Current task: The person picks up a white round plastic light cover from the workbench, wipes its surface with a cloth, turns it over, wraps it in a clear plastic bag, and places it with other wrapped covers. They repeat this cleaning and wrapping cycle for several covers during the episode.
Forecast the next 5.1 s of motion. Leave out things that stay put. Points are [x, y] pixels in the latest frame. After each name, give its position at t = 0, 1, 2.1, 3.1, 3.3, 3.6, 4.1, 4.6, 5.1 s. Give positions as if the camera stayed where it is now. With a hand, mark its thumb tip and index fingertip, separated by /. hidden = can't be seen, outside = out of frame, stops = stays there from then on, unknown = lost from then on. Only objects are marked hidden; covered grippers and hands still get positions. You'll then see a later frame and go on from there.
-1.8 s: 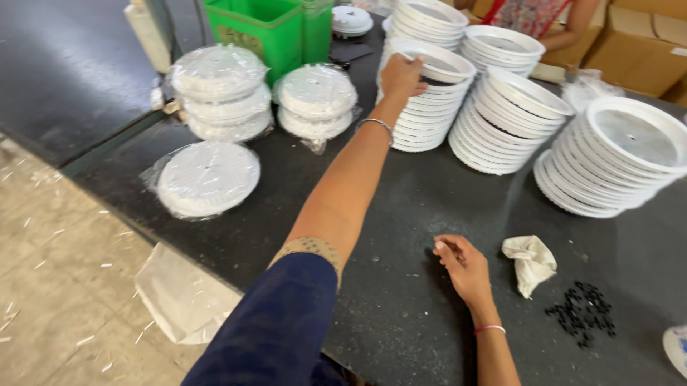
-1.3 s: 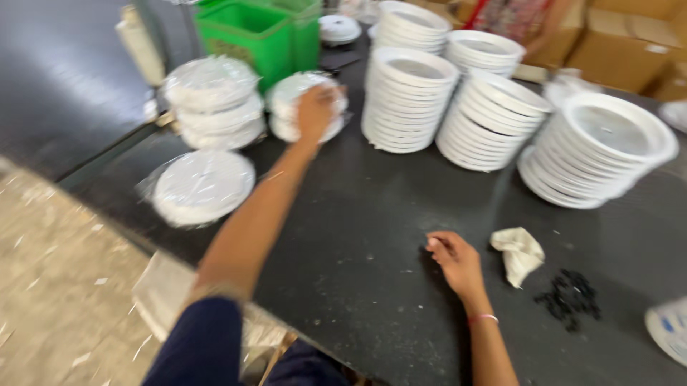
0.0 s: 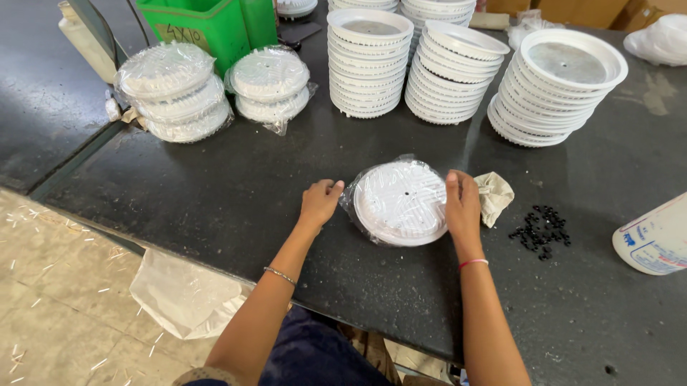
white round ribbed plastic light cover: hidden hidden hidden hidden hidden [412, 185] [414, 186] [408, 182] [392, 184]
white round ribbed plastic light cover: [403, 200] [402, 192] [379, 206] [385, 172] [416, 174] [441, 183] [442, 185] [439, 185] [426, 183]
clear plastic bag: [395, 200] [391, 192] [376, 201] [383, 176] [410, 175] [427, 184] [428, 187] [426, 183] [418, 183]
left hand: [342, 183]/[332, 182] [339, 153]/[345, 163] [345, 233]/[350, 233] [378, 155]/[357, 127] [412, 148]/[411, 128] [429, 169]/[436, 145] [433, 169]/[430, 162] [438, 182]/[435, 151] [408, 172]/[400, 147]
right hand: [451, 175]/[452, 174] [453, 177]/[439, 179] [421, 188]/[423, 188] [406, 188]/[413, 177] [417, 190]/[450, 145] [433, 186]/[446, 146] [439, 184]/[442, 176] [448, 178]/[451, 180] [459, 177]/[452, 170]

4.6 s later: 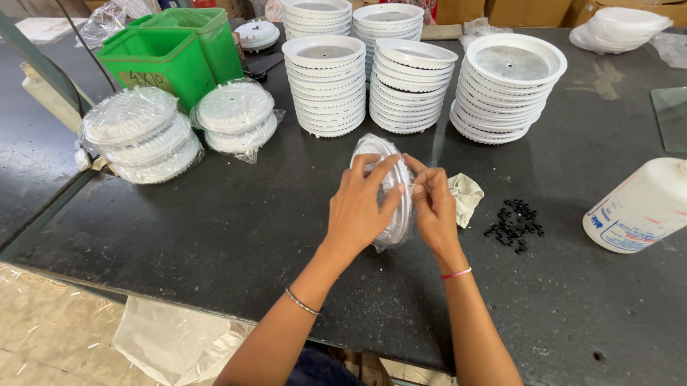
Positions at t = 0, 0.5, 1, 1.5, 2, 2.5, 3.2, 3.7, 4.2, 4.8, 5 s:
white round ribbed plastic light cover: [376, 193] [362, 197] [345, 194] [343, 191] [345, 189] [355, 188] [348, 215] [369, 221] [365, 223] [365, 229] [367, 231]
white round ribbed plastic light cover: [398, 193] [390, 192] [372, 191] [369, 191] [369, 190] [380, 191] hidden hidden hidden hidden hidden
clear plastic bag: [384, 193] [383, 193] [374, 191] [362, 192] [363, 191] [372, 185] [378, 195] [384, 213] [380, 216] [381, 229] [384, 233]
left hand: [403, 190]/[395, 160] [373, 184]/[362, 160] [360, 199]/[355, 167] [340, 199]/[343, 168] [338, 186]/[339, 180] [321, 150]/[323, 153] [371, 149]/[370, 154] [421, 182]/[419, 184] [429, 195]/[427, 195] [325, 174]/[314, 175] [330, 186]/[328, 190]
right hand: [416, 185]/[418, 186] [428, 182]/[421, 176] [434, 176]/[419, 163] [391, 188]/[390, 185] [390, 192]/[394, 191] [411, 184]/[397, 174] [470, 170]/[465, 165] [470, 171]/[454, 162] [438, 202]/[425, 211] [411, 211]/[415, 205] [416, 210]/[418, 219]

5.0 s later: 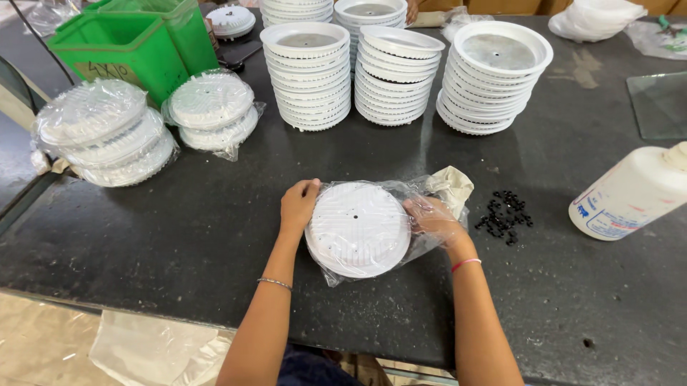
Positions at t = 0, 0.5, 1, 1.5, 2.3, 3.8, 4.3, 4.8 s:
white round ribbed plastic light cover: [356, 226] [360, 227] [371, 208] [460, 163] [382, 201] [368, 209] stops
clear plastic bag: [374, 227] [382, 225] [335, 221] [365, 227] [317, 203] [301, 223] [308, 223] [314, 242]
left hand: [317, 182]/[315, 185] [313, 178]/[317, 189] [274, 174]/[281, 185] [347, 230]/[335, 217] [316, 185]/[305, 200] [301, 181]/[283, 177] [310, 181]/[299, 173] [324, 200]/[327, 197]
right hand: [405, 204]/[407, 212] [408, 212]/[406, 194] [424, 184]/[424, 197] [526, 178]/[514, 186] [437, 184]/[436, 198] [466, 178]/[469, 179] [444, 190]/[447, 173] [467, 179]/[466, 171]

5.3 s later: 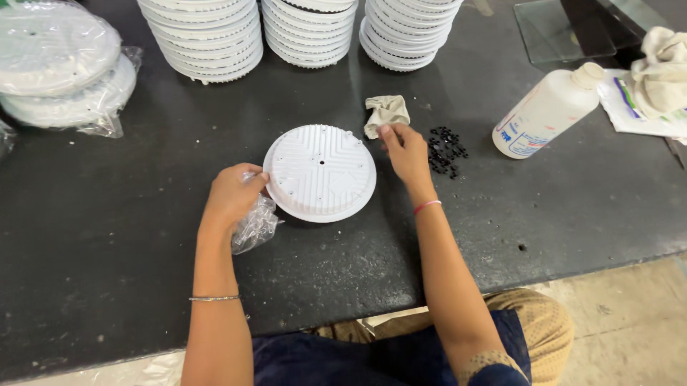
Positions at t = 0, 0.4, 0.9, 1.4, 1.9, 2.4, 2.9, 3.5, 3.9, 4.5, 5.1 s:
white round ribbed plastic light cover: [320, 170] [300, 169] [251, 134] [288, 122] [296, 122] [293, 163] [289, 171] [290, 171] [290, 171] [290, 171] [297, 170]
clear plastic bag: [255, 222] [246, 217] [217, 194] [243, 196] [241, 196] [236, 216] [234, 219] [235, 221] [236, 220] [236, 220] [256, 215]
small black grommet: hidden hidden hidden hidden hidden hidden hidden hidden hidden [419, 172] [398, 148]
left hand: [266, 177]/[266, 175] [241, 174]/[238, 170] [188, 148]/[194, 143] [220, 138]/[229, 130] [215, 133]/[233, 130] [231, 154]/[245, 161] [227, 159]/[241, 171] [228, 160]/[240, 172] [228, 160]/[239, 172] [229, 159]/[240, 172] [241, 156]/[246, 171]
right hand: [384, 130]/[384, 132] [378, 136]/[372, 149] [375, 124]/[361, 132] [339, 145]/[327, 126] [352, 138]/[337, 120] [340, 153]/[335, 144] [347, 154]/[346, 147] [428, 172]/[426, 160] [421, 170]/[421, 160] [429, 178]/[426, 164] [401, 154]/[400, 141]

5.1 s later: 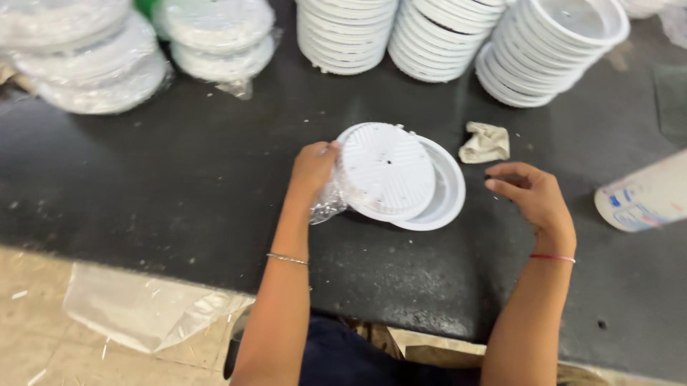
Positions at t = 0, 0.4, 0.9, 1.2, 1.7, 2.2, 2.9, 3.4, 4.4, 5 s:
white round ribbed plastic light cover: [385, 170] [392, 170] [391, 169] [391, 169] [391, 168] [393, 168] [389, 170] [381, 169] [401, 163] [398, 164]
clear plastic bag: [331, 200] [338, 196] [341, 197] [341, 197] [340, 198] [341, 197] [339, 198] [326, 197] [345, 198] [340, 202]
small black grommet: [487, 178] [394, 158] [395, 159] [394, 160] [396, 159] [397, 159] [389, 160] [383, 160] [397, 164] [395, 165]
left hand: [335, 143]/[333, 158] [341, 138]/[341, 155] [344, 137]/[344, 156] [344, 137]/[344, 158] [344, 137]/[342, 156] [347, 131]/[344, 159] [340, 132]/[338, 145] [329, 135]/[326, 146] [336, 117]/[355, 100] [336, 118]/[353, 98]
right hand: [488, 185]/[491, 172] [398, 165]/[397, 155] [397, 166]/[395, 155] [397, 167]/[394, 156] [405, 152]/[405, 137] [399, 163]/[398, 116] [396, 164]/[399, 108] [439, 156]/[426, 166] [495, 155]/[474, 130] [496, 151]/[455, 130]

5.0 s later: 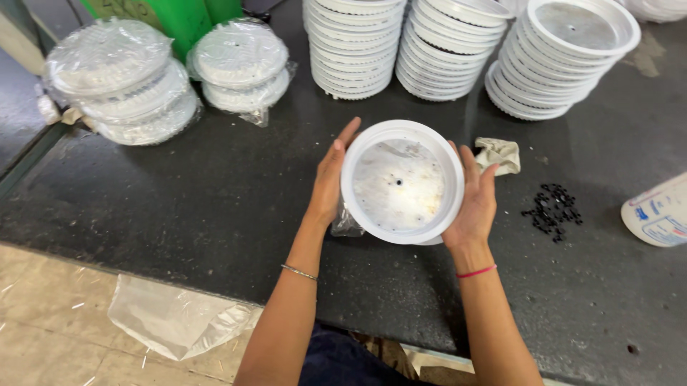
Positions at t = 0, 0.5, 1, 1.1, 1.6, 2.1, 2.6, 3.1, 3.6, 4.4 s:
white round ribbed plastic light cover: [401, 181] [394, 185] [409, 173] [414, 169] [443, 156] [446, 159] [439, 168] [433, 170] [430, 165] [420, 155]
clear plastic bag: [346, 219] [339, 224] [328, 175] [312, 173] [97, 291] [176, 307] hidden hidden hidden hidden
small black grommet: [398, 182] [393, 186] [405, 176] [411, 173] [427, 167] [445, 160] [435, 171] [430, 171] [427, 166] [417, 154]
left hand: [337, 140]/[357, 121] [332, 146]/[353, 121] [291, 133]/[311, 115] [276, 138]/[280, 116] [103, 304]/[47, 301] [188, 297]/[185, 295] [253, 269]/[250, 271] [228, 259]/[222, 267] [282, 363]/[300, 358] [371, 146]/[381, 151]
right hand: [498, 165]/[460, 146] [477, 166]/[423, 156] [487, 167]/[446, 154] [492, 165]/[451, 154] [512, 165]/[468, 139] [491, 162]/[456, 143] [517, 170]/[476, 148] [517, 172]/[478, 150] [508, 172]/[468, 152] [498, 160]/[455, 151]

